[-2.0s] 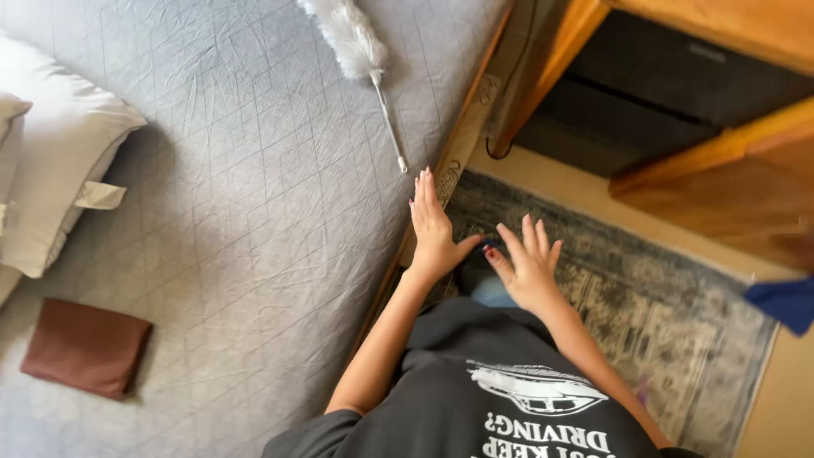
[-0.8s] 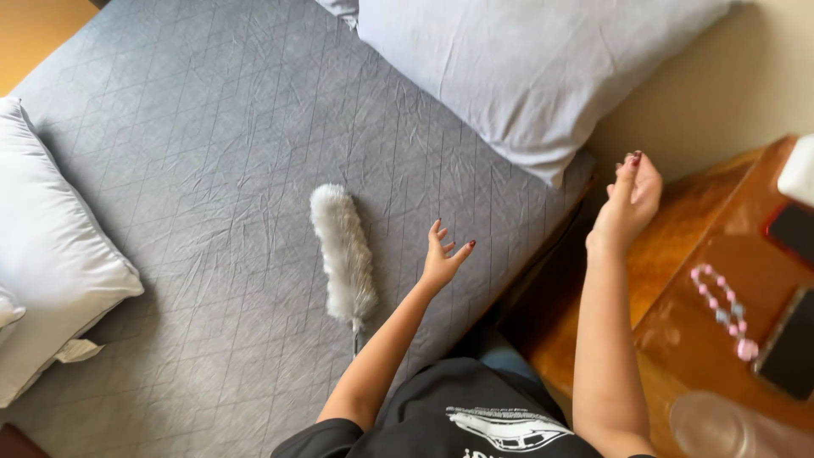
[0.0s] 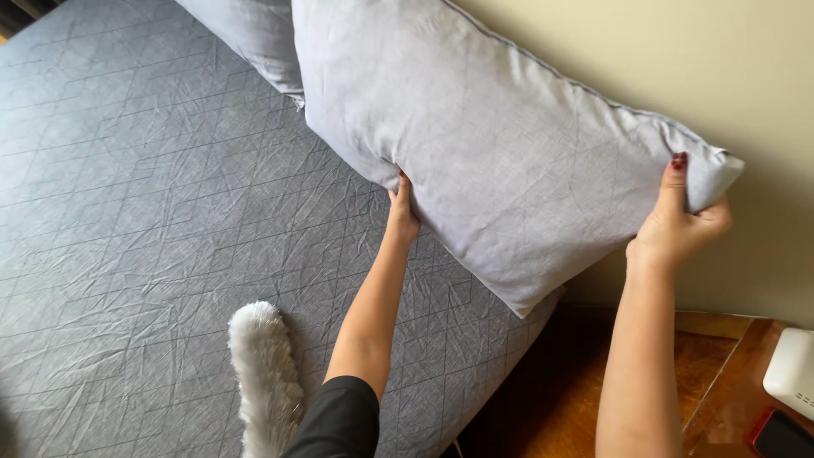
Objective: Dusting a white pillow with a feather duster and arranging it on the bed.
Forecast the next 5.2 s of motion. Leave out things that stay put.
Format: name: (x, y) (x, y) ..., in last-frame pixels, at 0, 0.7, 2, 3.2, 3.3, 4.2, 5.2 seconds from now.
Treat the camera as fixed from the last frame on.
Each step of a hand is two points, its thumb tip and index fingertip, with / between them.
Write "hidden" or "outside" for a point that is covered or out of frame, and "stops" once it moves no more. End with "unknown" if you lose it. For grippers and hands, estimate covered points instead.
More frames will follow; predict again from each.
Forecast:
fluffy grey feather duster: (270, 397) (270, 397) (270, 397) (362, 377) (363, 377) outside (188, 423)
large lavender-grey pillow: (496, 146) (498, 134) (526, 159) (511, 303) (511, 303) hidden hidden
left hand: (404, 175)/(390, 178) (425, 160)/(408, 162) (476, 204)/(412, 161) outside outside outside outside
right hand: (681, 158)/(684, 161) (710, 195)/(699, 200) (530, 258)/(577, 225) outside outside outside outside

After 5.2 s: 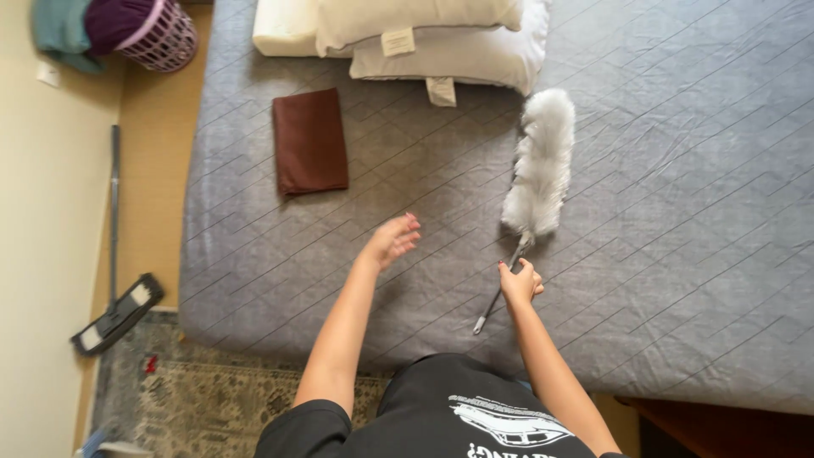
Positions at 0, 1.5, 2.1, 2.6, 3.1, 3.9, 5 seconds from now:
fluffy grey feather duster: (538, 182) (559, 169) (559, 169) (561, 179) (633, 203) (607, 303) (623, 307)
white satin pillow: (420, 18) (435, 107) (415, 212) (418, 213) (418, 217) (428, 237) (433, 236)
left hand: (407, 216)/(415, 218) (390, 240)/(389, 269) (365, 365)/(366, 385) (306, 367)/(306, 365) (340, 318)/(345, 327) (357, 352)/(363, 347) (355, 382)/(361, 380)
right hand: (501, 263)/(523, 260) (533, 238)/(519, 255) (529, 289)/(539, 294) (523, 290)/(534, 292) (609, 331)/(595, 328) (612, 449)/(600, 455) (608, 426)/(592, 421)

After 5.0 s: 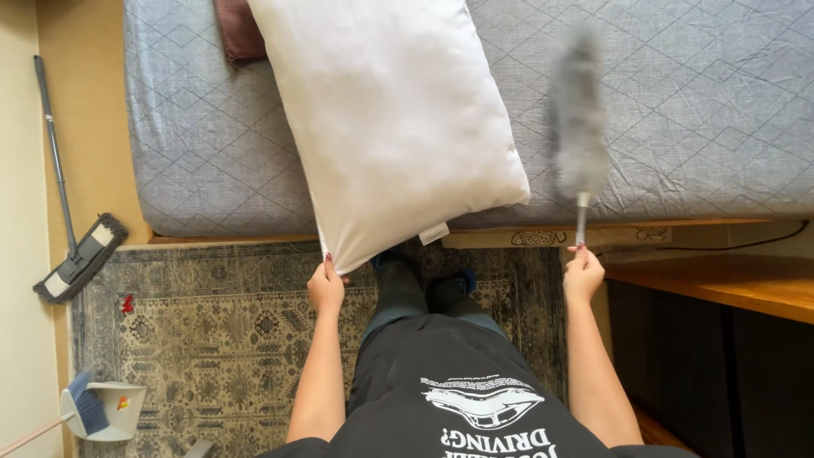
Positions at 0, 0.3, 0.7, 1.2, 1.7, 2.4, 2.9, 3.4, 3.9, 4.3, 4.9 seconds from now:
fluffy grey feather duster: (581, 134) (602, 112) (400, 187) (410, 98) (522, 102) (361, 93) (528, 21) outside (355, 80) outside outside
white satin pillow: (388, 102) (383, 107) (375, 93) (370, 94) (374, 102) (367, 89) (392, 75) (382, 50) (381, 24) (377, 25) (377, 35)
left hand: (328, 257)/(335, 261) (325, 248)/(305, 233) (364, 180)/(325, 156) (363, 186)/(328, 155) (368, 193)/(334, 162) (362, 189)/(327, 160) (371, 150)/(340, 124) (377, 94)/(346, 75) (379, 101)/(349, 83) (379, 105)/(350, 86) (378, 108)/(350, 89)
right hand: (582, 245)/(568, 248) (526, 251)/(518, 264) (481, 284)/(484, 295) (434, 227)/(441, 249) (514, 214)/(514, 242) (452, 197)/(427, 173) (522, 110)/(528, 85) (533, 95)/(528, 69) (484, 77)/(467, 56) outside (528, 46)/(526, 42)

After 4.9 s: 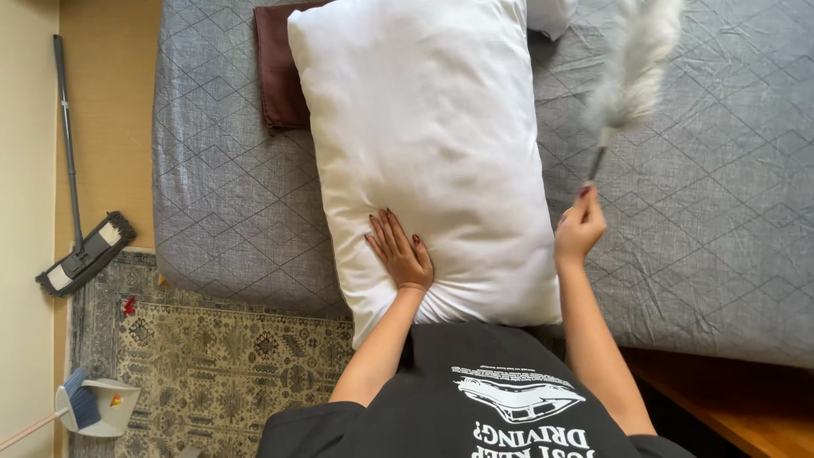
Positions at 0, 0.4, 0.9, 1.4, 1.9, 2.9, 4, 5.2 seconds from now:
fluffy grey feather duster: (636, 66) (591, 145) (547, 171) (392, 274) (378, 323) (419, 391) (619, 314) (533, 270)
white satin pillow: (426, 155) (418, 183) (438, 209) (465, 230) (465, 234) (453, 242) (461, 233) (451, 212)
left hand: (416, 237)/(388, 214) (410, 252)/(382, 228) (388, 307)/(362, 283) (391, 346)/(391, 348) (376, 353)/(389, 351) (355, 355)/(355, 350) (433, 335)/(417, 310) (447, 320)/(411, 263)
right hand: (587, 194)/(584, 184) (567, 242)/(564, 236) (552, 300)/(541, 308) (493, 397)/(499, 401) (475, 419)/(482, 421) (506, 435)/(513, 445) (554, 405)/(535, 417) (530, 409)/(519, 423)

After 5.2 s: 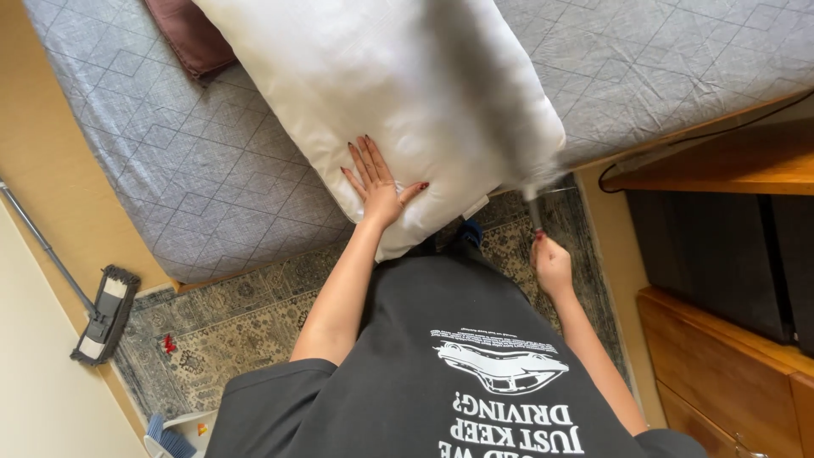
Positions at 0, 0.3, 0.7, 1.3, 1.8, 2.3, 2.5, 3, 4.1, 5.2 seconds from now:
fluffy grey feather duster: (490, 95) (602, 126) (367, 149) (383, 125) (328, 124) outside (317, 184) outside (222, 4) (195, 62)
white satin pillow: (392, 92) (401, 96) (396, 97) (394, 78) (397, 65) (398, 62) (396, 47) (385, 32) (388, 39) (403, 39)
left hand: (428, 186)/(367, 141) (433, 189)/(373, 141) (428, 187)/(370, 141) (428, 184)/(370, 136) (427, 174)/(369, 133) (435, 173)/(372, 134) (422, 166)/(360, 175) (414, 187)/(351, 204) (405, 213)/(352, 187) (398, 194)/(383, 217)
right hand: (545, 235)/(541, 257) (584, 233)/(570, 256) (498, 211)/(499, 221) (508, 161)/(514, 171) (479, 142)/(494, 150) (538, 99)/(531, 123) (473, 182)/(478, 186) (534, 14)/(538, 46) (367, 98)/(347, 67) (299, 120)/(287, 99)

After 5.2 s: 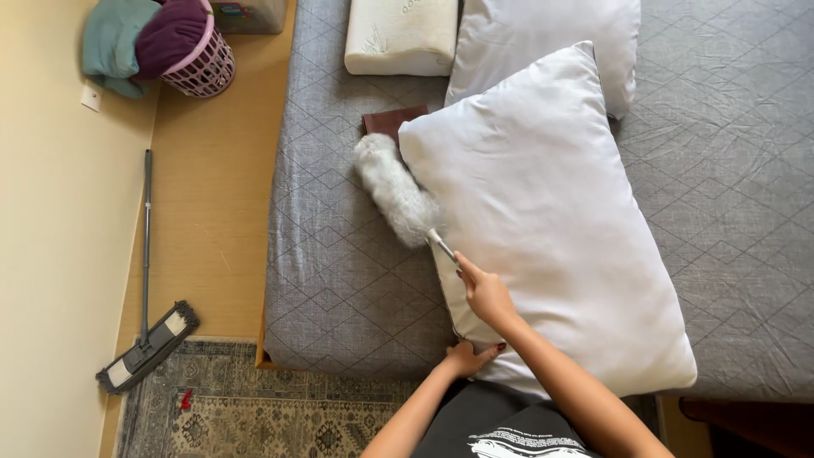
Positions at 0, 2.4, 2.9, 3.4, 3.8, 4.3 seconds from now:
fluffy grey feather duster: (401, 198) (507, 291) (549, 213) (627, 170) (414, 309) (449, 204)
white satin pillow: (549, 226) (563, 246) (563, 246) (563, 246) (563, 246) (536, 226)
right hand: (463, 269)/(458, 249) (605, 401)/(597, 371) (614, 351)/(617, 325) (628, 313)/(641, 287) (542, 358)/(525, 334) (539, 296)/(537, 270)

